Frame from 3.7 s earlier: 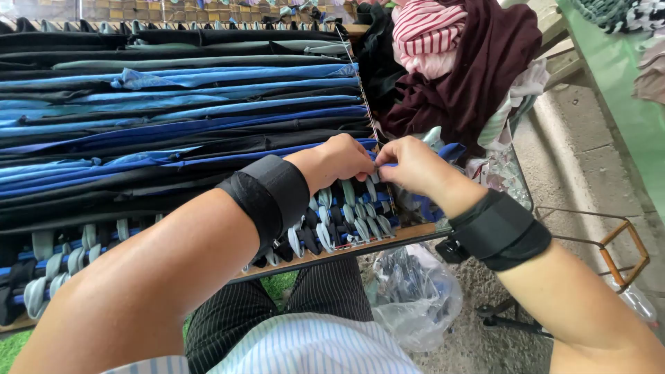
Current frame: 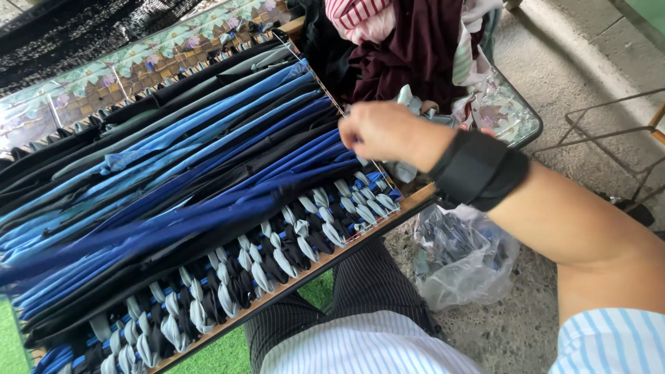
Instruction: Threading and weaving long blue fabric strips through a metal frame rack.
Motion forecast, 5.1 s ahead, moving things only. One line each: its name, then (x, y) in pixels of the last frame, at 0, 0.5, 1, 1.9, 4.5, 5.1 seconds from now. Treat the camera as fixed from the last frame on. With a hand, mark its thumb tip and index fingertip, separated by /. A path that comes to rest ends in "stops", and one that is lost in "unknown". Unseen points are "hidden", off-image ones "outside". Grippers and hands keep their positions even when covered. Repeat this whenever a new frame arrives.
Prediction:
long royal blue fabric strip: hidden hidden (519, 21) (346, 135) hidden (324, 154)

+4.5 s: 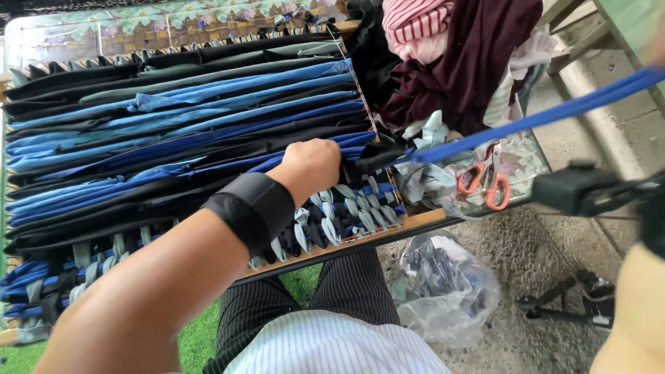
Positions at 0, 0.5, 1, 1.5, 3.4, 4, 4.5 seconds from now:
long royal blue fabric strip: hidden (354, 166) (357, 168) (343, 179) hidden (505, 131) (516, 145)
left hand: (332, 171)/(333, 168) (336, 170)/(333, 171) (341, 180)/(340, 168) (259, 178)/(263, 184) unknown

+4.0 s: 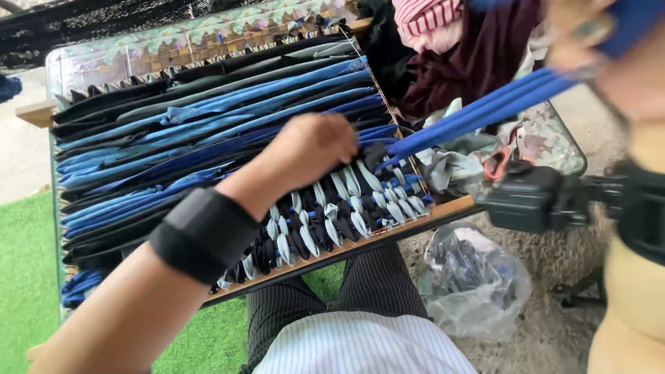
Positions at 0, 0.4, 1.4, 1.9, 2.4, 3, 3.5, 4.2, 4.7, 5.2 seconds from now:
long royal blue fabric strip: (499, 104) (526, 117) (395, 186) (277, 193) (197, 227) (203, 159) (328, 116) (496, 58) (374, 139) (397, 187)
left hand: (349, 140)/(351, 148) (336, 169)/(335, 168) (348, 179)/(347, 161) (197, 198)/(207, 192) (37, 261)/(45, 270) (119, 149)/(150, 125) (335, 160)/(353, 157) (345, 123)/(343, 128) (349, 163)/(346, 160) (353, 174)/(352, 173)
right hand: (532, 31)/(491, 26) (605, 38)/(566, 37) (356, 177)/(349, 176) (364, 160)/(365, 159) (368, 165)/(364, 168) (247, 212)/(226, 130) unknown

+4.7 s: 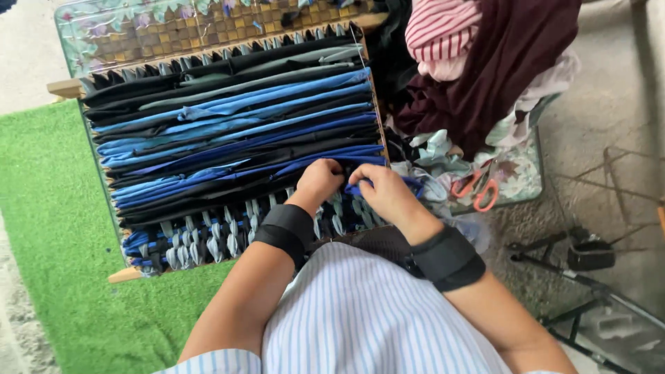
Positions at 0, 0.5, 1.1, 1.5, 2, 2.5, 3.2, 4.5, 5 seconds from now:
long royal blue fabric strip: (359, 188) (377, 216) (280, 207) (237, 232) (238, 233) (314, 162) (407, 193) (239, 218) (239, 233)
left hand: (342, 177)/(340, 171) (341, 204)/(341, 201) (208, 227)/(213, 220) (129, 261)/(131, 256) (132, 259)/(135, 254) (299, 147)/(301, 127) (344, 186)/(332, 183) (122, 249)/(127, 242) (132, 266)/(135, 258)
right hand: (361, 182)/(352, 180) (350, 189)/(343, 187) (352, 194)/(357, 188) (351, 191)/(350, 186) (358, 190)/(354, 181) (330, 182)/(318, 164) (428, 155)/(423, 152) (347, 194)/(350, 189) (354, 199)/(353, 196)

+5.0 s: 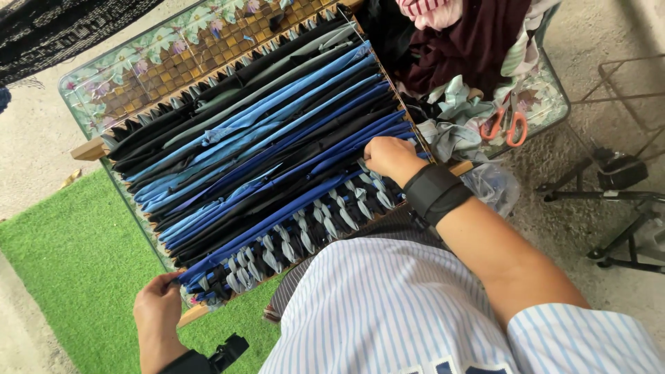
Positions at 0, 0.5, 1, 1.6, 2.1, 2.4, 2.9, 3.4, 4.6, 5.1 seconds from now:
long royal blue fabric strip: (265, 225) (290, 150) (515, 111) (360, 156) (362, 150) (355, 155) (267, 225) (258, 223) (389, 157) (360, 164)
left hand: (174, 281)/(174, 273) (254, 146)/(240, 121) (350, 163)/(350, 162) (344, 169)/(343, 168) (349, 165)/(349, 161) (347, 165)/(349, 159) (174, 276)/(179, 281) (152, 270)/(160, 264) (352, 159)/(346, 160) (347, 173)/(349, 171)
right hand: (371, 163)/(369, 161) (316, 174)/(299, 165) (544, 35)/(540, 39) (361, 162)/(364, 159) (361, 166)/(359, 151) (356, 164)/(361, 153) (361, 164)/(363, 157) (353, 150)/(354, 145) (386, 138)/(389, 131) (354, 167)/(352, 162)

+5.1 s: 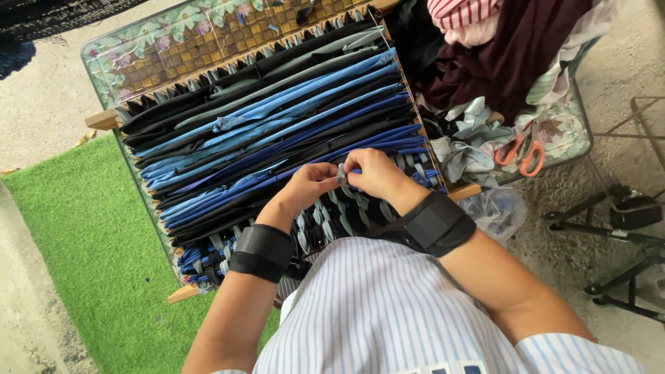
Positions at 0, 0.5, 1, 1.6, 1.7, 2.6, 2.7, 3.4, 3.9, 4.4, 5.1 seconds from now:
long royal blue fabric strip: (353, 175) (337, 179) (260, 221) (260, 219) (257, 220) (262, 225) (259, 224) (559, 153) (443, 184) (348, 186) (261, 218)
left hand: (340, 181)/(342, 179) (344, 190)/(331, 172) (170, 251)/(179, 247) (171, 260)/(184, 255) (165, 255)/(177, 250) (167, 260)/(174, 257) (165, 262)/(172, 260) (370, 169)/(368, 175) (353, 178)/(339, 174) (336, 193)/(339, 186) (184, 257)/(187, 251)
right hand: (347, 177)/(346, 171) (341, 176)/(342, 173) (347, 174)/(351, 170) (356, 172)/(355, 166) (356, 171)/(356, 166) (366, 172)/(360, 170) (365, 171)/(362, 169) (601, 90)/(581, 79) (452, 138)/(449, 129) (346, 188)/(343, 188) (341, 181)/(343, 176)

